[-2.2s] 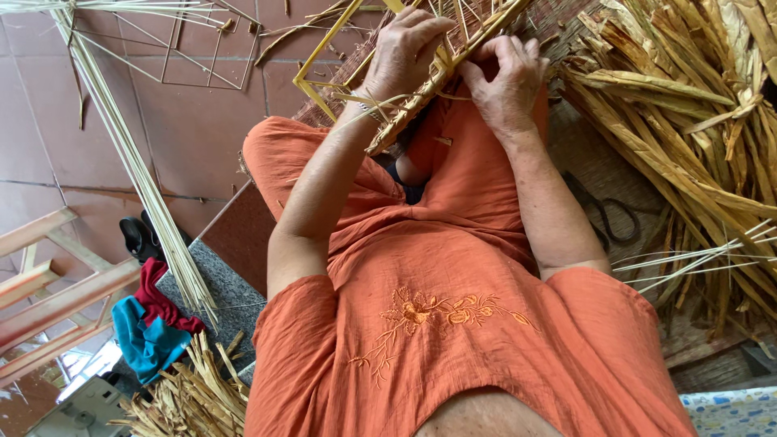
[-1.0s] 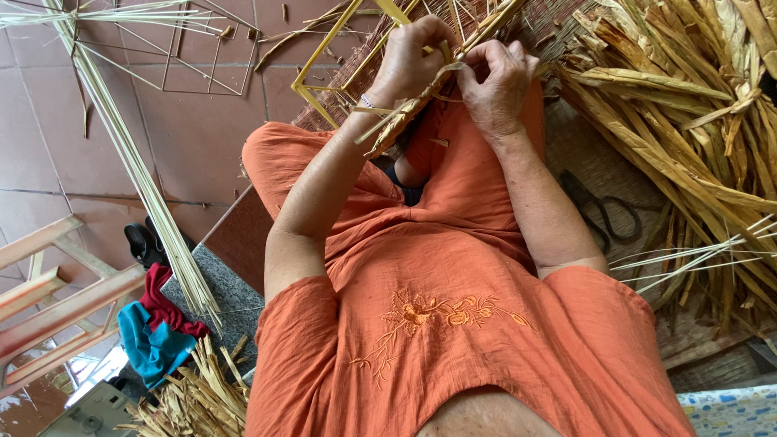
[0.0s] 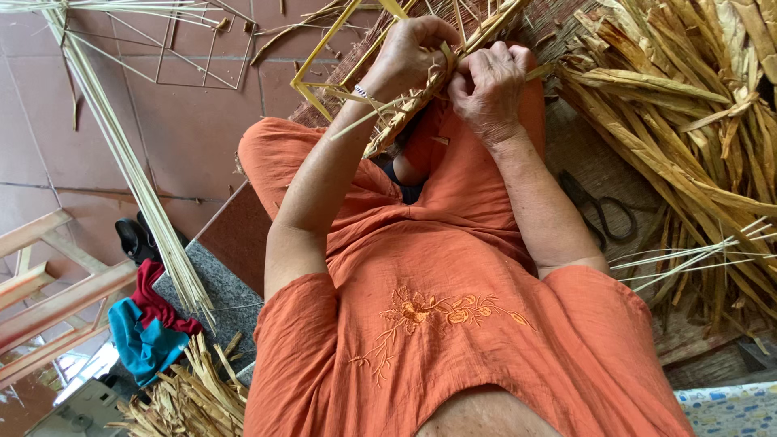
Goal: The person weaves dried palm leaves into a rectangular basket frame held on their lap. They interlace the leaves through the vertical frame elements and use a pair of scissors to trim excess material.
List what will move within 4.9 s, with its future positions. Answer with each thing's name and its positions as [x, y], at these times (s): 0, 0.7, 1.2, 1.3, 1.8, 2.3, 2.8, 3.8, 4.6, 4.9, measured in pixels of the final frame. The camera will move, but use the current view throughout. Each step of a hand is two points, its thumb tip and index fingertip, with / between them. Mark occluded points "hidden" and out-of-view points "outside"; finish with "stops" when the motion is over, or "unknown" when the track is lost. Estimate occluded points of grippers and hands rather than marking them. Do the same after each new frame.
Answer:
short thin dried leaf strip: [452, 67] [481, 66] [460, 100] [458, 102] [456, 102] [457, 104] [455, 104] [451, 103] [457, 106] [457, 108]
left hand: [446, 53]/[457, 38] [454, 60]/[454, 55] [450, 35]/[440, 8] [452, 34]/[442, 6] [449, 36]/[454, 32] [456, 44]/[460, 33] [445, 47]/[453, 35] [458, 63]/[450, 50] [458, 35]/[461, 37] [449, 58]/[457, 50]
right hand: [463, 68]/[464, 72] [511, 75]/[506, 80] [477, 57]/[486, 53] [466, 59]/[483, 57] [470, 55]/[482, 55] [470, 52]/[479, 56] [458, 64]/[468, 63] [466, 64]/[468, 70] [476, 50]/[488, 49] [478, 51]/[488, 51]

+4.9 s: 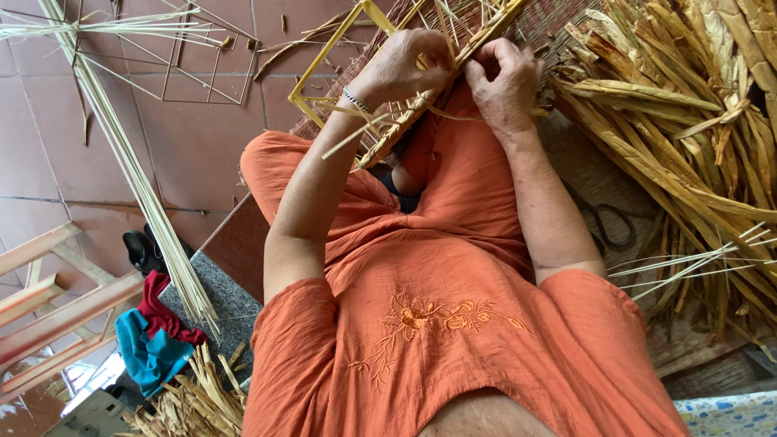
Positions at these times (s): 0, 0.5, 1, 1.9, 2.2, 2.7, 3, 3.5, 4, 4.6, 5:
rectangular woven basket with yellow frame: [410, 66] [409, 62] [411, 66] [410, 65] [416, 54] [426, 53] [421, 57] [416, 56] [424, 81] [411, 94] [412, 89]
short thin dried leaf strip: [452, 115] [451, 113] [450, 116] [451, 113] [448, 119] [448, 120] [440, 119] [438, 114] [421, 152] [402, 163] [400, 156]
left hand: [443, 68]/[450, 60] [453, 46]/[457, 37] [450, 52]/[457, 47] [453, 54]/[457, 49] [453, 57]/[450, 58] [451, 57]/[440, 56] [444, 58]/[441, 53] [450, 56]/[450, 50] [422, 81]/[416, 94] [372, 62]/[373, 71] [379, 59]/[374, 64]
right hand: [471, 61]/[480, 60] [466, 55]/[476, 56] [463, 57]/[474, 54] [464, 60]/[471, 61] [458, 68]/[466, 61] [460, 68]/[467, 67] [456, 70]/[462, 72] [454, 70]/[463, 64] [439, 103]/[444, 103] [390, 87]/[390, 83] [397, 75]/[398, 69]

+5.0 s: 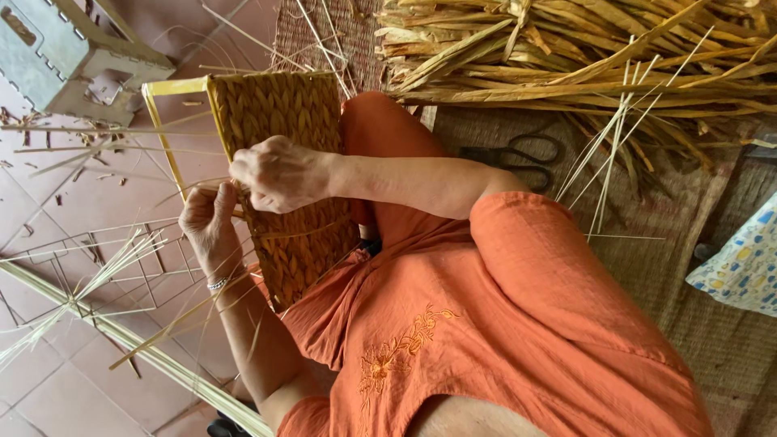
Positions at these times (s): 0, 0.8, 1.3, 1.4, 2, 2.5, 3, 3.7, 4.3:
rectangular woven basket with yellow frame: [273, 182] [273, 169] stops
left hand: [229, 185]/[231, 189] [246, 183]/[244, 183] [241, 183]/[243, 183] [240, 182]/[242, 182] [238, 182]/[239, 183] [240, 182]/[241, 182] stops
right hand: [255, 182]/[252, 178] [260, 187]/[266, 177] [363, 100]/[362, 106] [413, 45]/[418, 53] outside/[465, 13] [445, 17]/[442, 5] [459, 4]/[453, 15] [464, 10]/[449, 26] [436, 16]/[438, 22]

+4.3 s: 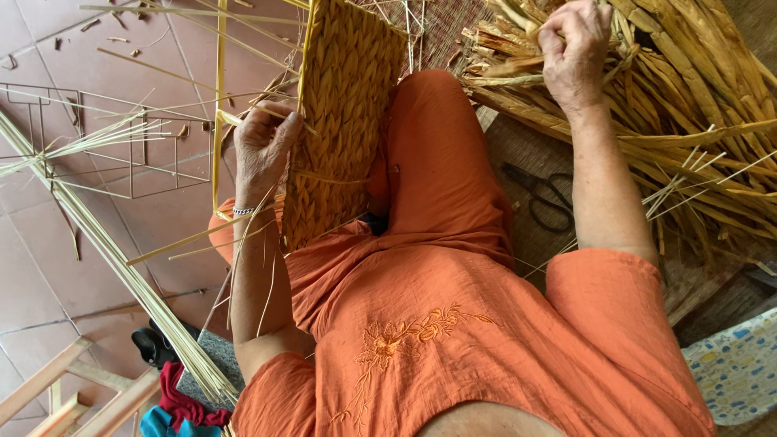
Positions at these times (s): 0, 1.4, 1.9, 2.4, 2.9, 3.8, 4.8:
rectangular woven basket with yellow frame: [330, 117] [317, 133] [319, 135] [327, 131] [325, 124] [314, 115] [319, 117]
black metal scissors: [539, 191] [539, 191] [539, 191] [539, 191] [541, 189] [605, 149] [684, 133]
short thin dried leaf strip: [330, 180] [322, 184] [322, 184] [327, 184] [322, 175] stops
long dried leaf strip: hidden [402, 149] [470, 134] [470, 125] [455, 130] [457, 117] [452, 115]
left hand: [296, 116]/[296, 115] [283, 123]/[285, 119] [275, 122]/[281, 124] [288, 150]/[286, 151] [270, 142]/[271, 144] [257, 138]/[262, 143] [261, 132]/[266, 139]
right hand: [549, 28]/[547, 35] [465, 163]/[472, 165] [658, 141]/[650, 142] [657, 103]/[651, 107] [544, 212]/[548, 195] [633, 152]/[577, 135] [661, 146]/[708, 122]

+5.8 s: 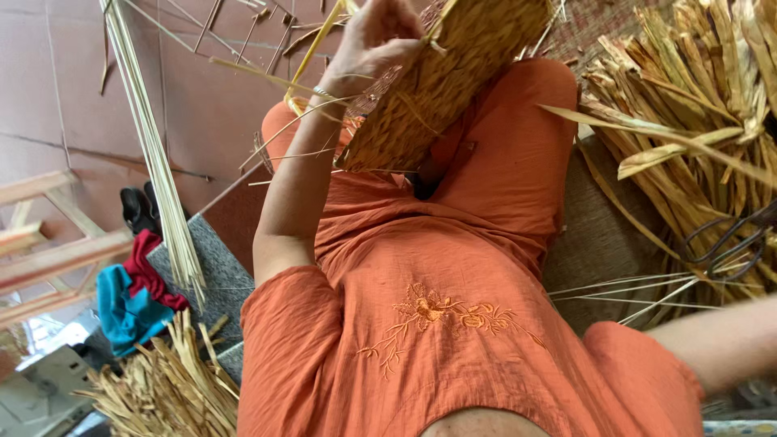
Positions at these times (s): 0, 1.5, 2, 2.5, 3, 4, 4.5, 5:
long dried leaf strip: [680, 140] [527, 111] [530, 111] [535, 105] [463, 68] [541, 140] [456, 69] [449, 80]
left hand: [413, 41]/[409, 26] [420, 49]/[426, 40] [420, 49]/[426, 41] [406, 28]/[416, 30] [422, 45]/[417, 40] [432, 46]/[417, 19] [440, 49]/[430, 12] [432, 44]/[431, 30]
right hand: [746, 124]/[732, 123] [432, 53]/[444, 48] [435, 49]/[449, 47] [442, 57]/[449, 40] [467, 72]/[472, 64] [675, 105]/[658, 116] [472, 57]/[471, 86] [447, 44]/[451, 34]

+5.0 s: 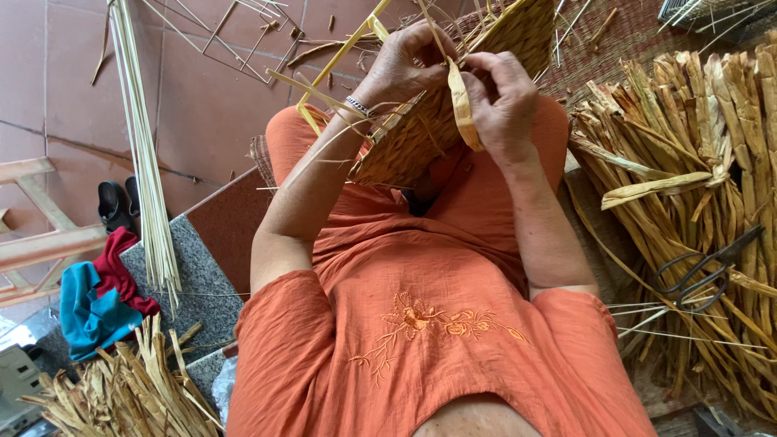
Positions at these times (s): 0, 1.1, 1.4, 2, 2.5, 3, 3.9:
long dried leaf strip: [461, 103] [459, 75] [455, 74] [443, 85] [442, 87] [492, 95] [508, 98]
left hand: [450, 68]/[451, 56] [431, 29]/[433, 25] [451, 60]/[450, 48] [458, 62]/[459, 52] [447, 76]/[461, 44] [452, 77]/[458, 60] [460, 90]/[468, 70]
right hand: [466, 70]/[470, 62] [464, 69]/[474, 69] [466, 73]/[473, 69] [468, 75]/[471, 66] [471, 72]/[475, 73] [542, 124]/[543, 127] [549, 104]/[541, 105]

